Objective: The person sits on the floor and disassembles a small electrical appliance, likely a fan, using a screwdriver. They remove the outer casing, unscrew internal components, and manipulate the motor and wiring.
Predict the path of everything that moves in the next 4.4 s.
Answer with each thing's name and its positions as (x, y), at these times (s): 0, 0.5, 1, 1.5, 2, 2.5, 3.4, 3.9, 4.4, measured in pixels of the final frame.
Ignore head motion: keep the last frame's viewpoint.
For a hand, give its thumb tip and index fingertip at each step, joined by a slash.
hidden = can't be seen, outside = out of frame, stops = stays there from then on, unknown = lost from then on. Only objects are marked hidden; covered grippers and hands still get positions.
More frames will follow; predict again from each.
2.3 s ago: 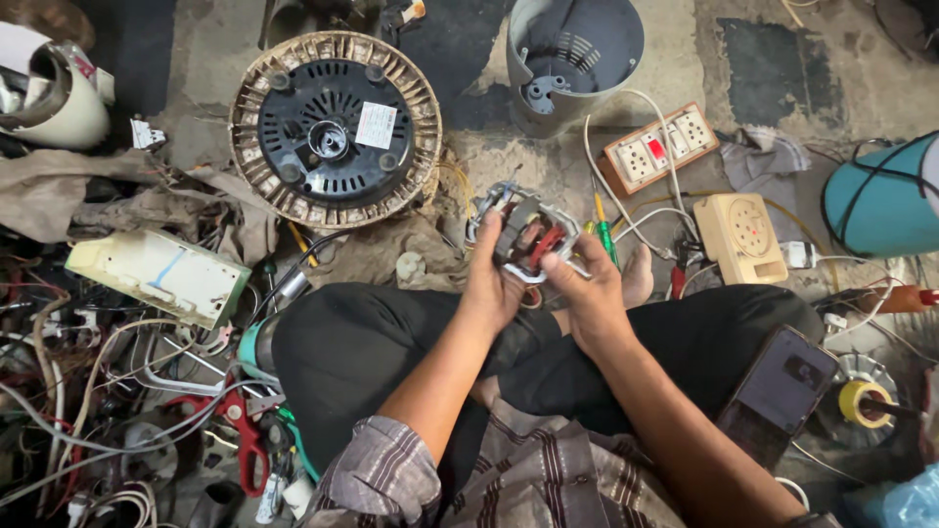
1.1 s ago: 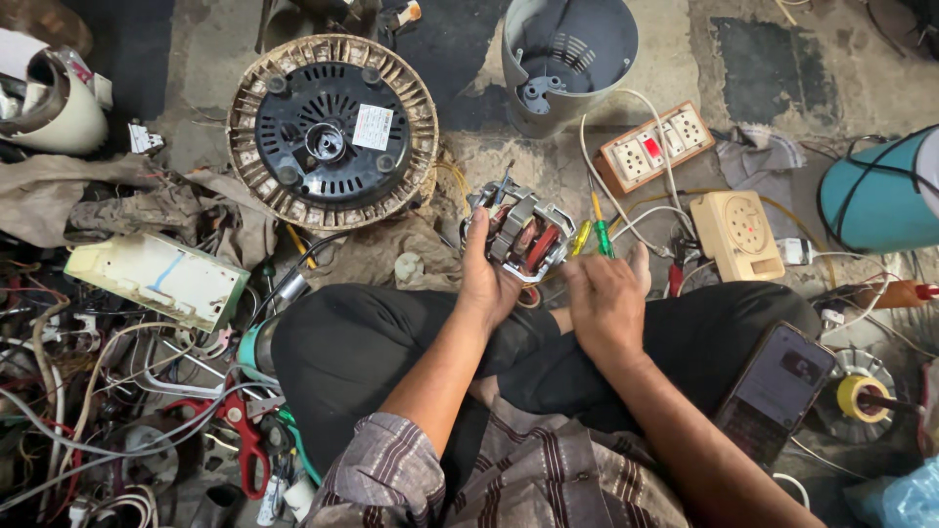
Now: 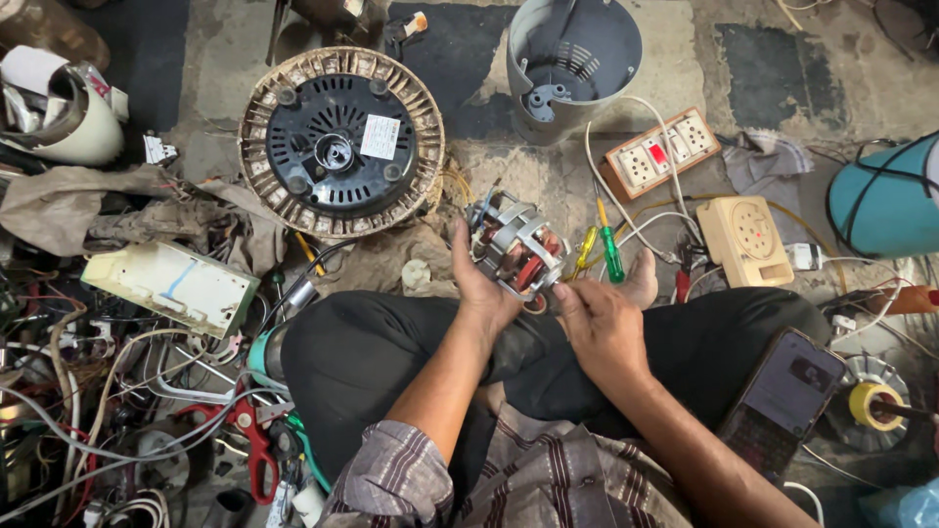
small electric motor with red windings: (516, 246) (528, 244) (540, 244) (561, 243) (569, 243) (572, 217) (534, 235) (537, 245) (510, 232)
left hand: (454, 219)/(526, 212) (475, 215)/(512, 216) (481, 218)/(528, 215) (500, 221)/(556, 218) (502, 222)/(539, 202) (517, 210)/(502, 187) (484, 223)/(540, 210) (496, 223)/(543, 213) (450, 221)/(516, 205)
right hand: (561, 289)/(566, 294) (568, 287)/(578, 279) (603, 255)/(580, 247) (603, 252)/(584, 235) (615, 253)/(598, 240) (605, 235)/(614, 221) (538, 292)/(594, 229) (582, 283)/(562, 308) (561, 273)/(558, 288)

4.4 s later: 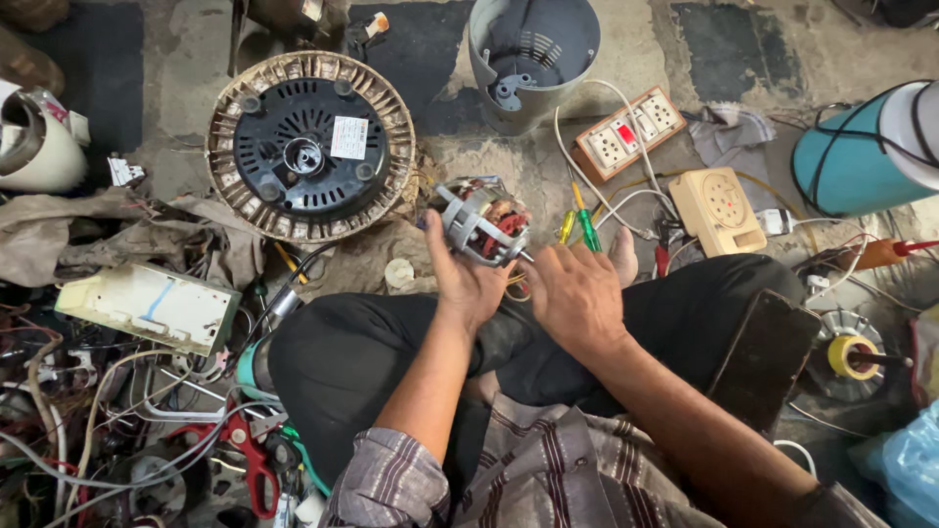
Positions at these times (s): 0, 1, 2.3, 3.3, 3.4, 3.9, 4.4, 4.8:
small electric motor with red windings: (484, 223) (451, 314) (492, 299) (498, 308) (498, 307) (459, 277) (462, 276) (470, 272)
small grey-white overload switch: hidden hidden hidden hidden hidden (535, 319) (528, 323) (570, 300)
left hand: (424, 218)/(488, 196) (391, 289)/(471, 279) (435, 258)/(501, 263) (461, 276)/(503, 269) (459, 269)/(499, 264) (411, 253)/(474, 239) (412, 258)/(471, 239) (424, 257)/(477, 241)
right hand: (537, 257)/(538, 273) (518, 206)/(489, 183) (603, 277)/(613, 270) (587, 280)/(581, 294) (585, 273)/(574, 285) (530, 339)/(522, 306) (535, 294)/(532, 296) (574, 254)/(560, 266)

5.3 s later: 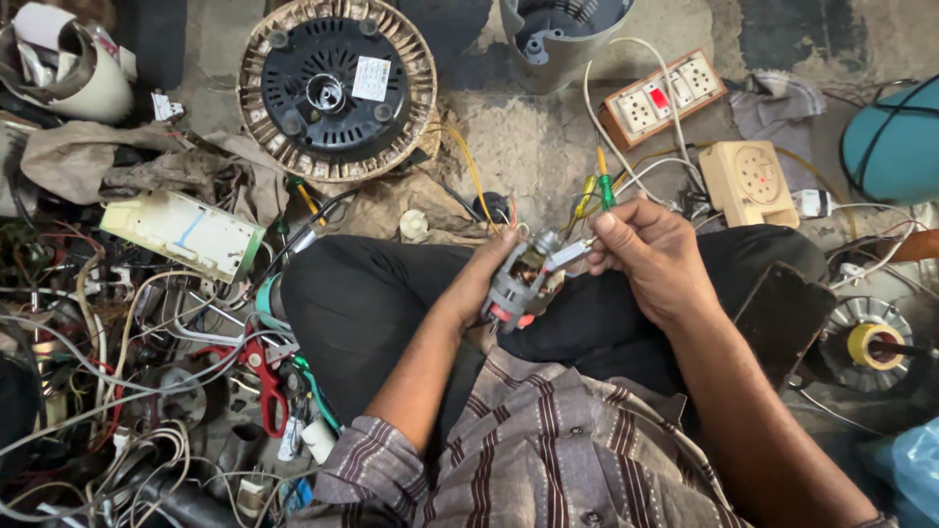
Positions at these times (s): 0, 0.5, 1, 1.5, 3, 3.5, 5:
small electric motor with red windings: (521, 283) (529, 289) (530, 284) (575, 330) (528, 317) stops
small grey-white overload switch: (569, 254) (568, 244) (590, 245) (561, 276) (532, 241) stops
yellow-handled screwdriver: (585, 197) (585, 197) (585, 197) (585, 197) (585, 197) (566, 217) (584, 274)
left hand: (508, 230)/(541, 252) (524, 239)/(549, 256) (506, 230)/(543, 251) (575, 328)/(547, 298) (545, 251)/(540, 235) (544, 251)/(531, 234) (537, 218)/(553, 234)
right hand: (607, 219)/(600, 229) (618, 208)/(605, 226) (613, 218)/(612, 217) (594, 266)/(583, 280) (544, 143)/(541, 134) (583, 209)/(579, 206) (582, 287)/(574, 259)

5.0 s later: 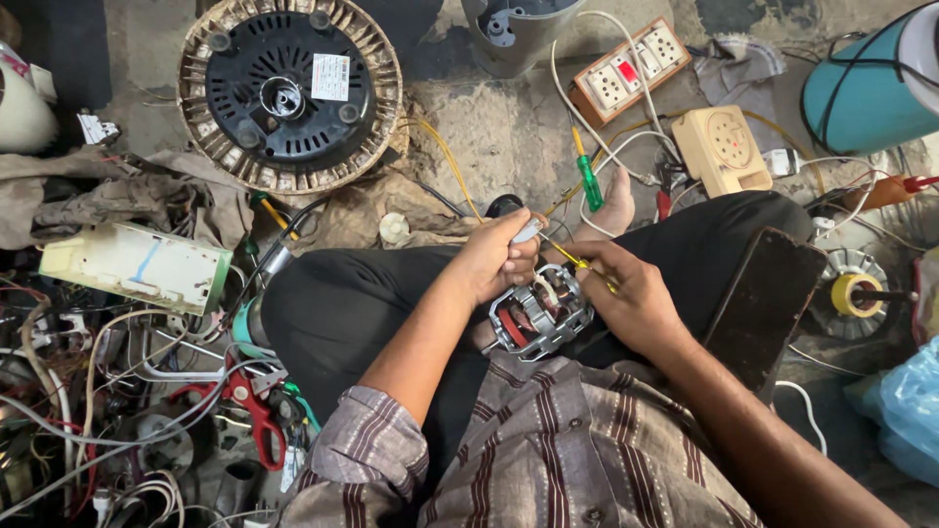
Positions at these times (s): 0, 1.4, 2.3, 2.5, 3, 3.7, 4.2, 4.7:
small electric motor with red windings: (538, 314) (538, 314) (538, 314) (538, 314) (538, 314) (538, 314) (538, 314) (520, 311)
small grey-white overload switch: (527, 230) (531, 237) (534, 245) (522, 233) (516, 230) (469, 177) (452, 177) (194, 205)
yellow-handled screwdriver: (584, 265) (581, 270) (588, 281) (571, 259) (591, 273) (587, 229) (595, 246) (583, 257)
left hand: (524, 212)/(542, 226) (527, 209)/(543, 226) (537, 216)/(544, 239) (523, 206)/(528, 230) (510, 201)/(521, 221) (485, 201)/(469, 152) (465, 188)/(448, 154) (208, 219)/(179, 182)
right hand: (580, 278)/(569, 250) (573, 280)/(572, 255) (593, 257)/(583, 270) (574, 266)/(571, 256) (582, 283)/(581, 262) (565, 243)/(564, 215) (570, 260)/(569, 232) (557, 287)/(551, 268)

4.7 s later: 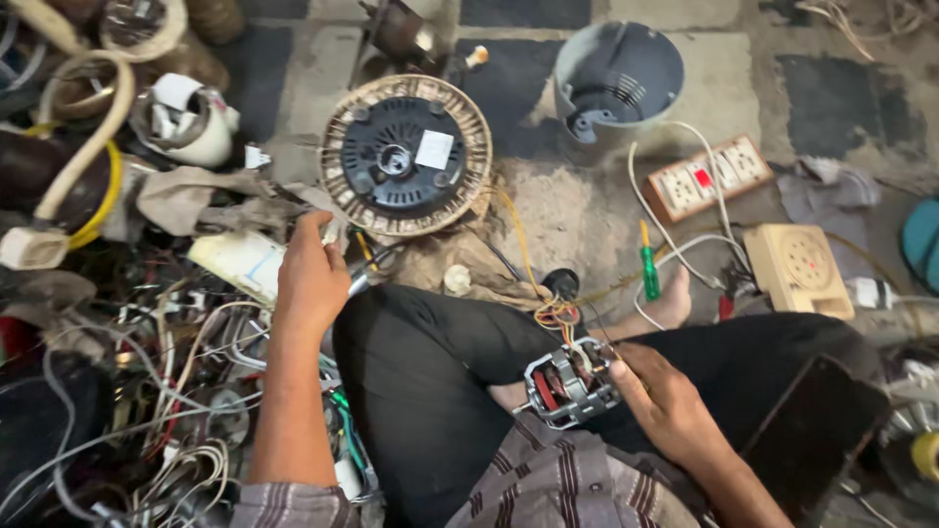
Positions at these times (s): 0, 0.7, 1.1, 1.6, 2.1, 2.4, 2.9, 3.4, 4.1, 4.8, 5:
small electric motor with red windings: (574, 383) (573, 363) (572, 381) stops
small grey-white overload switch: (332, 230) (315, 146) (326, 162) stops
yellow-handled screwdriver: (647, 347) (628, 358) (640, 351) hidden hidden hidden hidden hidden hidden hidden hidden
black round rotary switch with wires: (560, 285) (560, 285) (560, 285) (560, 285) (560, 285) (560, 285) (571, 259) (582, 277) (563, 302) (569, 315) (567, 324)
black and chrome control knob: (395, 160) (395, 160) (395, 160) (395, 160) (419, 171) (433, 177) (412, 219) (518, 264) (536, 283) (542, 307) (544, 314)
left hand: (336, 242)/(326, 211) (321, 182)/(289, 141) (414, 187)/(392, 150) (402, 187)/(396, 168) (429, 176)/(412, 139) (435, 179)/(440, 167) (439, 218)/(421, 200) (528, 270)/(528, 251) (531, 272)/(545, 251) (541, 311)/(547, 266) (548, 317)/(557, 278)
right hand: (615, 370)/(613, 351) (602, 374)/(620, 328) (657, 366)/(646, 341) outside (583, 440)/(563, 419) (586, 271)/(591, 254) (565, 276)/(581, 241) (572, 307)/(588, 245) (560, 323)/(586, 278) (570, 325)/(582, 275) (573, 326)/(579, 280)

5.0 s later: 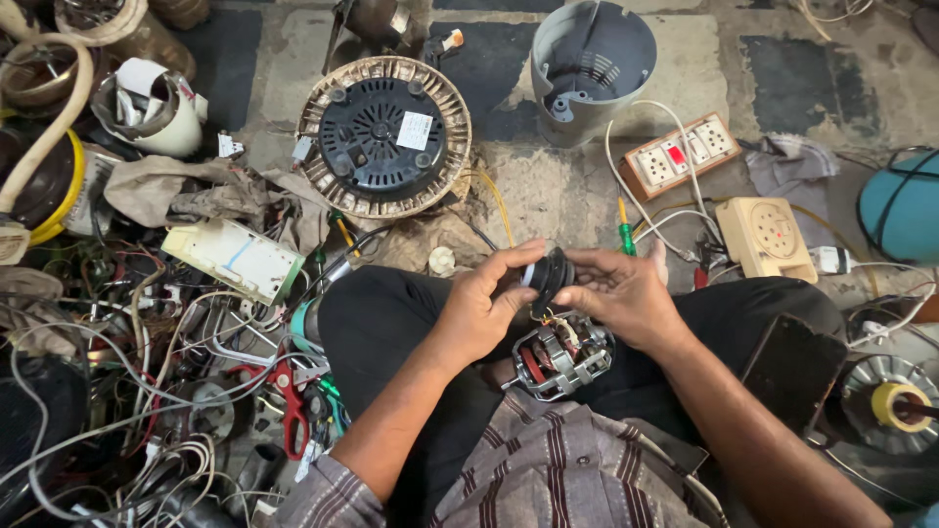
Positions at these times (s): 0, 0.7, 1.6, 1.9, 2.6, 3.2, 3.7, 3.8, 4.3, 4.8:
small electric motor with red windings: (563, 356) (563, 356) (563, 356) (563, 356) (563, 356) (563, 356) (546, 331) (549, 334) (568, 346) (554, 330)
black round rotary switch with wires: (552, 276) (545, 284) (542, 289) (537, 295) (537, 302) (537, 304) (443, 301) (461, 328) hidden hidden
black and chrome control knob: (528, 274) (526, 284) (524, 285) (521, 290) (514, 302) (517, 301) (425, 311) (432, 319) (468, 359) (468, 359)
left hand: (532, 293)/(539, 252) (534, 311)/(540, 270) (532, 303)/(531, 269) (526, 279)/(532, 279) (517, 276)/(519, 290) (515, 322)/(512, 295) (431, 330)/(421, 285) (442, 351)/(449, 324) (568, 391)/(556, 310) (577, 367)/(537, 286)
right hand: (557, 301)/(561, 255) (559, 302)/(551, 263) (558, 309)/(558, 269) (555, 310)/(555, 266) (550, 319)/(547, 274) (544, 327)/(543, 283) (575, 334)/(583, 279) (563, 356)/(578, 289) (557, 330)/(568, 301) (542, 319)/(543, 283)

